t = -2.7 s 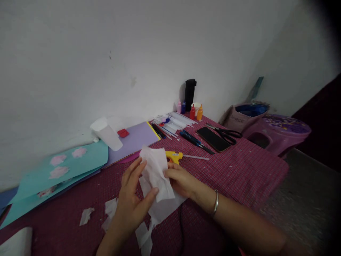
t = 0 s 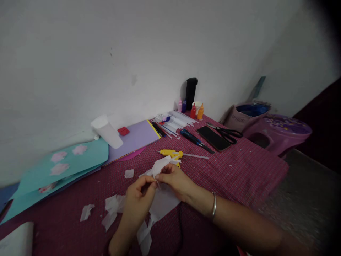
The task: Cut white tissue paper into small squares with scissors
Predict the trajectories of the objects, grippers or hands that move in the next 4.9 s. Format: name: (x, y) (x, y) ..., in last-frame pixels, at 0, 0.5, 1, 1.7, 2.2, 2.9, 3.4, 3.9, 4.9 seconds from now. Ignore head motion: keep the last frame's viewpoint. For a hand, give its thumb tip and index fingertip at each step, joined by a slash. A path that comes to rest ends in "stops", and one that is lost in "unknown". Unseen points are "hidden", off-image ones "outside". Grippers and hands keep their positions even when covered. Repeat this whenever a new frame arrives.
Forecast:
white tissue sheet: (160, 166) (160, 168) (159, 170) (157, 173) (157, 170) (157, 171) (155, 170) (155, 171) (157, 172)
left hand: (156, 183)/(158, 187) (154, 185)/(155, 191) (154, 185)/(153, 190) (150, 182)/(149, 191) (155, 186)/(154, 193) (156, 179)/(154, 192) (155, 177)/(153, 188) (153, 177)/(151, 189) (151, 184)/(151, 189)
right hand: (155, 178)/(158, 174) (154, 182)/(158, 177) (153, 178)/(156, 180) (153, 183)/(157, 178) (157, 183)/(157, 177) (156, 180)/(157, 173) (152, 177)/(156, 180) stops

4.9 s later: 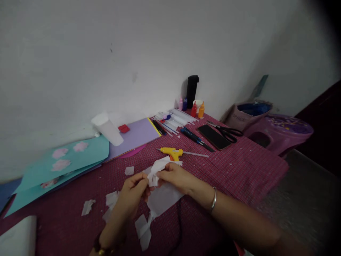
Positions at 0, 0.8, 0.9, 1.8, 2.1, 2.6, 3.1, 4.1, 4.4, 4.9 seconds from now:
white tissue sheet: (157, 169) (157, 169) (158, 165) (167, 151) (154, 173) (169, 193) (173, 197) (164, 199) (150, 215) (149, 208)
narrow white tissue strip: hidden hidden (135, 173) (120, 173) (116, 173) stops
left hand: (151, 180)/(151, 185) (143, 174)/(144, 176) (130, 173)/(131, 172) unknown
right hand: (154, 176)/(155, 178) (152, 177)/(155, 175) (157, 171)/(159, 167) (178, 151)/(175, 148) (165, 169)/(162, 164) (168, 181)/(160, 176) (165, 185)/(161, 183) (150, 180)/(154, 190) (149, 186)/(151, 187) (150, 173)/(158, 179)

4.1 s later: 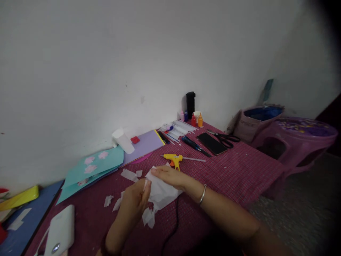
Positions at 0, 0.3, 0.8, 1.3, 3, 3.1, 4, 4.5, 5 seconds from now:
white tissue sheet: (160, 188) (151, 200) (151, 196) (147, 197) (105, 213) (106, 213) (122, 193) (129, 191) (138, 189)
wide white tissue strip: hidden hidden hidden hidden (143, 163) (141, 162) (136, 169) stops
left hand: (153, 185)/(150, 196) (154, 193)/(151, 197) (155, 193)/(153, 204) unknown
right hand: (150, 172)/(154, 182) (150, 178)/(153, 181) (153, 172)/(159, 176) (154, 174)/(161, 178) (141, 165)/(134, 161) (139, 165)/(132, 162) (134, 180)/(136, 179) (129, 169)/(135, 169) (127, 178)/(135, 181)

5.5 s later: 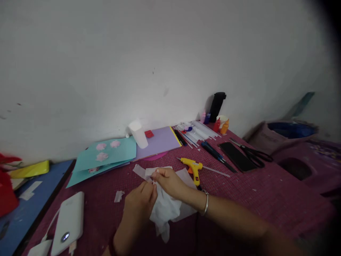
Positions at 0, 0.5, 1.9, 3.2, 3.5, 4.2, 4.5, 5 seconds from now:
white tissue sheet: (164, 203) (155, 197) (140, 192) hidden (128, 141) stops
wide white tissue strip: (151, 171) (151, 171) (151, 171) (151, 171) (151, 171) (161, 164) (165, 178) (158, 189)
ragged white tissue scrap: hidden hidden (154, 165) (157, 156) (160, 156) (166, 155) stops
left hand: (154, 187)/(153, 198) (146, 197)/(146, 194) (124, 190)/(126, 196) unknown
right hand: (153, 173)/(157, 182) (156, 169)/(159, 176) (153, 168)/(157, 174) (158, 152)/(158, 156) (160, 151)/(159, 154) (170, 155)/(165, 151) (167, 179)/(163, 168) (181, 181)/(183, 178)

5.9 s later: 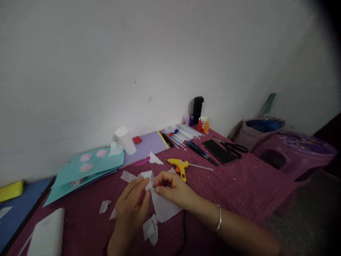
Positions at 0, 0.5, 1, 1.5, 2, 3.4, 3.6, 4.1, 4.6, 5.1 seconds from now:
wide white tissue strip: (149, 180) (155, 188) (157, 186) (158, 190) (162, 190) (154, 190) (152, 187) (161, 188) (164, 190) (164, 193)
left hand: (145, 189)/(151, 179) (154, 189)/(155, 188) (158, 192)/(158, 192) (156, 193)/(157, 196) (155, 192)/(155, 188) (152, 190)/(151, 189) (148, 190)/(145, 190) (157, 193)/(159, 192) (163, 195)/(166, 195) (162, 195)/(165, 197)
right hand: (156, 190)/(157, 187) (157, 191)/(158, 188) (160, 191)/(160, 187) (164, 190)/(160, 186) (170, 176)/(164, 175) (159, 184)/(155, 182) (158, 189)/(154, 189) (159, 183)/(163, 187) (162, 183)/(168, 188) (161, 183)/(166, 188)

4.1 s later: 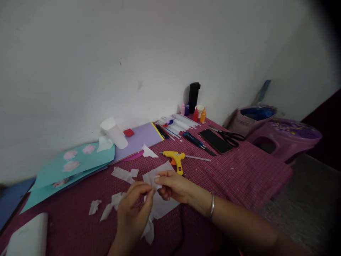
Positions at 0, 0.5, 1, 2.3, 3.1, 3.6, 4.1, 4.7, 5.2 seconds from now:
wide white tissue strip: (156, 185) (159, 187) (159, 190) (151, 187) (150, 185) stops
left hand: (151, 191)/(154, 190) (157, 193)/(161, 193) (157, 193)/(160, 194) (153, 190)/(154, 193) (153, 188)/(153, 194) (152, 188)/(153, 195) (151, 190)/(152, 197) stops
right hand: (153, 180)/(158, 184) (156, 180)/(163, 184) (155, 181)/(162, 185) (158, 191)/(155, 191) (157, 190)/(153, 193) (157, 190)/(153, 193) (157, 192)/(152, 196) (156, 192)/(154, 194) (157, 190)/(154, 192)

